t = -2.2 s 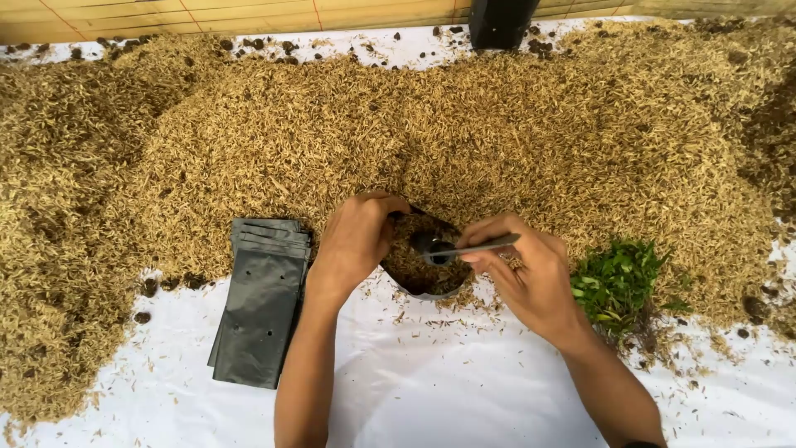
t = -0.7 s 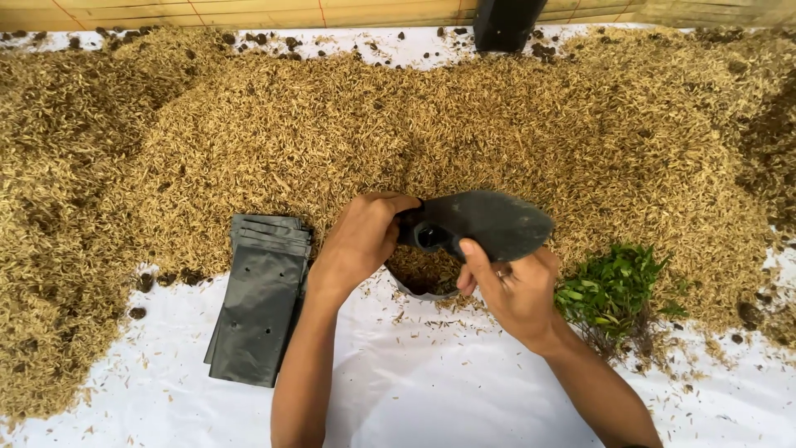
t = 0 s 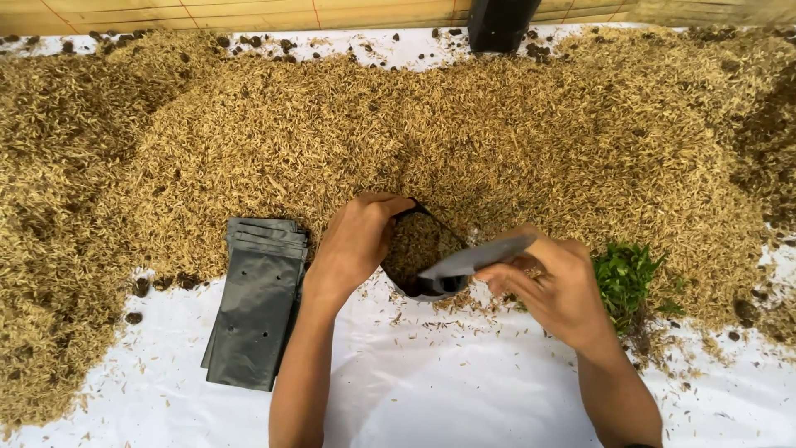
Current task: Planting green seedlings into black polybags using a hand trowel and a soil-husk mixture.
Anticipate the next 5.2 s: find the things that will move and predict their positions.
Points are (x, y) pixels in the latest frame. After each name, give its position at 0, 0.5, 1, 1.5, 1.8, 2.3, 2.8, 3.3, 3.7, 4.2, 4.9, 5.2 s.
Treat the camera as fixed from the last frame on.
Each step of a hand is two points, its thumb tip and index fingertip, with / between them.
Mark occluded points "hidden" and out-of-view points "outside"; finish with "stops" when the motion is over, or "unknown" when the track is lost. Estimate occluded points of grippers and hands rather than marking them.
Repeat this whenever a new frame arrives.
black hand trowel: (463, 265) (478, 242) (473, 237) (462, 238) (448, 250) (464, 244) (482, 230) (456, 235) (451, 230) (632, 141) (492, 206) (507, 259)
left hand: (384, 224)/(415, 211) (393, 224)/(413, 211) (393, 226)/(410, 217) (387, 222)/(407, 212) (382, 222)/(406, 211) (387, 225)/(405, 216) (395, 226)/(408, 220) (385, 220)/(403, 212) (385, 224)/(402, 212) (405, 235)/(412, 225) (360, 234)/(380, 232) (344, 235)/(359, 214)
right hand: (485, 265)/(480, 254) (491, 243)/(495, 216) (487, 236)/(489, 192) (477, 238)/(475, 203) (465, 254)/(458, 218) (479, 246)/(475, 218) (498, 230)/(498, 199) (462, 239)/(458, 204) (461, 229)/(444, 210) (626, 164)/(664, 123) (519, 253)/(483, 196) (560, 315)/(518, 266)

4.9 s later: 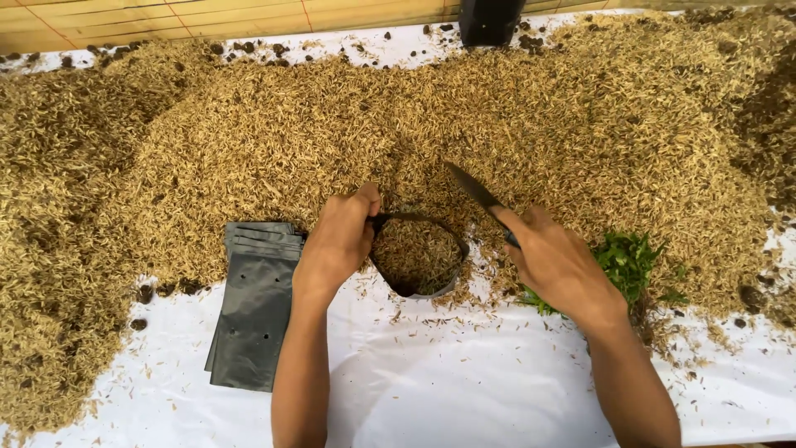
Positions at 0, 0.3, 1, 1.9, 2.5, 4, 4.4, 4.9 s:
black hand trowel: (485, 199) (503, 251) (480, 253) (492, 202) (496, 224) (528, 266) (503, 252) (472, 215)
left hand: (355, 233)/(374, 229) (339, 235)/(354, 212) (339, 236)/(356, 218) (380, 234)/(376, 218) (376, 225)/(366, 227) (378, 227)/(369, 219) (379, 223)/(372, 224) (374, 227)/(373, 218)
right hand: (514, 245)/(475, 189) (559, 306)/(515, 258) (513, 301)/(485, 273) (502, 241)/(483, 217) (546, 255)/(497, 225) (595, 311)/(545, 275) (547, 302)/(517, 261) (495, 238)/(474, 219)

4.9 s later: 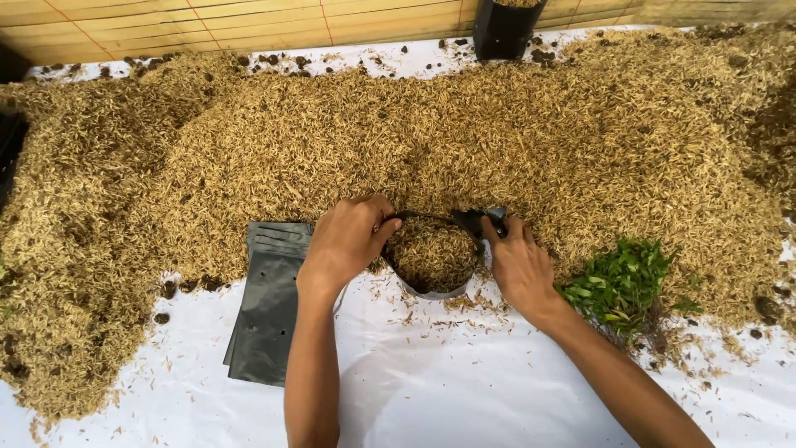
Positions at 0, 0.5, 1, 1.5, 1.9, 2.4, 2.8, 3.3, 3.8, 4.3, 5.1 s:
black hand trowel: (485, 220) (511, 218) (497, 265) (481, 266) (512, 249) (505, 191) (554, 219) (515, 232) (512, 239) (529, 256) (527, 221)
left hand: (391, 228)/(391, 220) (388, 225)/(390, 221) (383, 210)/(381, 229) (387, 212)/(385, 228) (390, 215)/(387, 226) (404, 213)/(396, 233) (397, 219)/(398, 220) stops
right hand: (508, 243)/(487, 224) (550, 259)/(522, 231) (555, 304)/(512, 266) (591, 268)/(499, 251) (595, 287)/(543, 233) (513, 238)/(502, 224) (494, 222)/(494, 210) (486, 223)/(475, 211) (480, 235)/(467, 226) (494, 255)/(483, 247) (500, 219)/(491, 225)

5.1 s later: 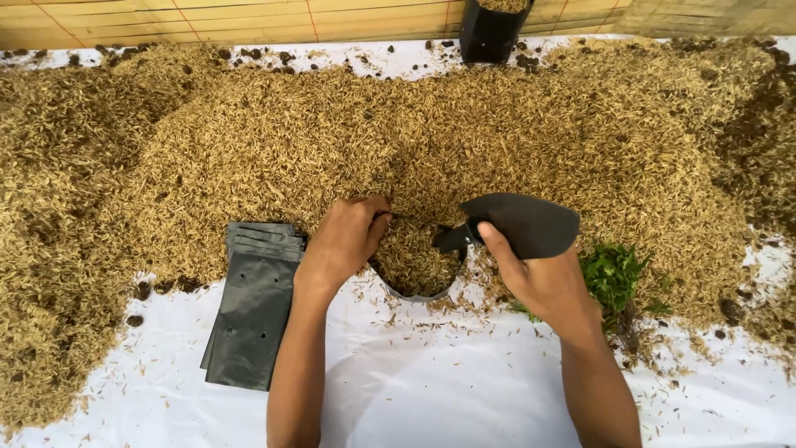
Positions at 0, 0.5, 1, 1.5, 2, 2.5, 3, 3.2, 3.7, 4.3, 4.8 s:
black hand trowel: (510, 228) (486, 231) (473, 234) (458, 240) (468, 258) (467, 270) (503, 258) (498, 252) (504, 239) (487, 228) (461, 246)
left hand: (384, 227)/(388, 227) (385, 220)/(390, 220) (384, 218)/(388, 220) (373, 227)/(372, 239) (376, 229)/(379, 239) (375, 232)/(378, 242) (378, 232)/(379, 234) (388, 230)/(385, 227) stops
right hand: (484, 225)/(475, 231) (464, 221)/(457, 215) (450, 224)/(436, 215) (439, 229)/(428, 229) (440, 248)/(427, 242) (448, 261)/(431, 249) (466, 260)/(449, 247) (469, 254)/(453, 243) (482, 238)/(465, 231) (467, 223)/(459, 210) (439, 238)/(430, 234)

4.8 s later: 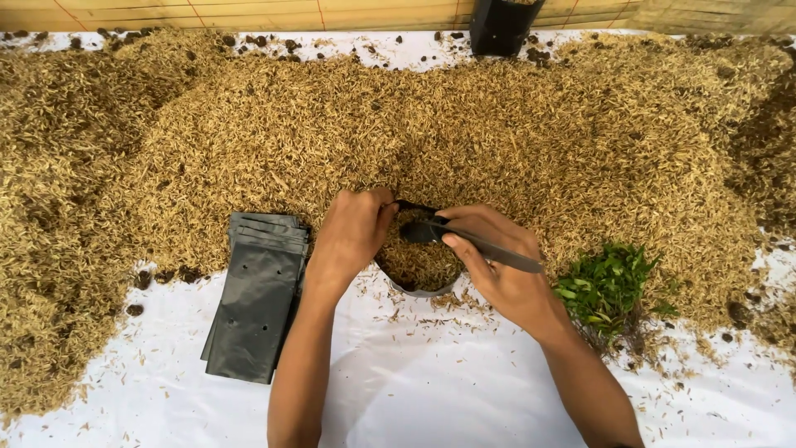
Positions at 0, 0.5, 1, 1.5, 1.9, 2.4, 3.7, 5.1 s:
black hand trowel: (470, 241) (470, 253) (464, 272) (555, 165) (515, 312) (482, 232) (501, 159) (490, 222)
right hand: (448, 233)/(439, 228) (448, 250)/(433, 247) (441, 277)/(430, 259) (572, 211)/(601, 167) (541, 350)/(529, 308) (495, 271)/(493, 252) (513, 215)/(501, 200) (458, 222)/(456, 207)

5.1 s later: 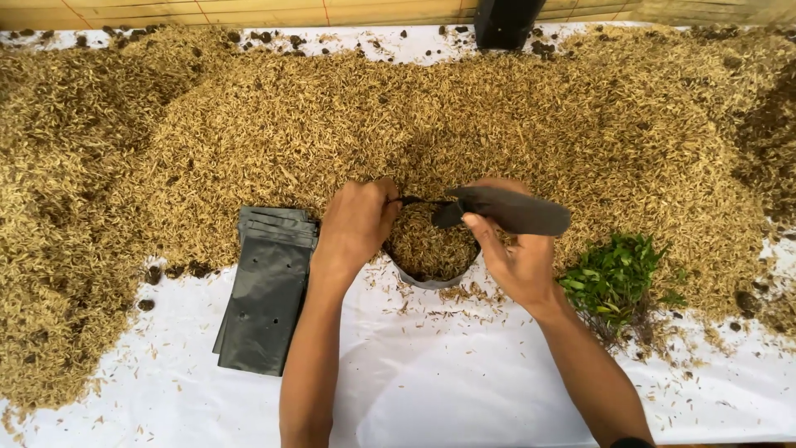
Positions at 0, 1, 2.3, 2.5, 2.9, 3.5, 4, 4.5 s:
black hand trowel: (500, 210) (478, 216) (495, 223) (481, 226) (575, 140) (515, 264) (483, 208) (525, 225)
right hand: (468, 211)/(466, 196) (448, 217)/(448, 194) (456, 220)/(455, 199) (445, 228)/(445, 208) (574, 179)/(561, 165) (552, 316)/(542, 277) (504, 252)/(494, 218) (560, 261)/(550, 229)

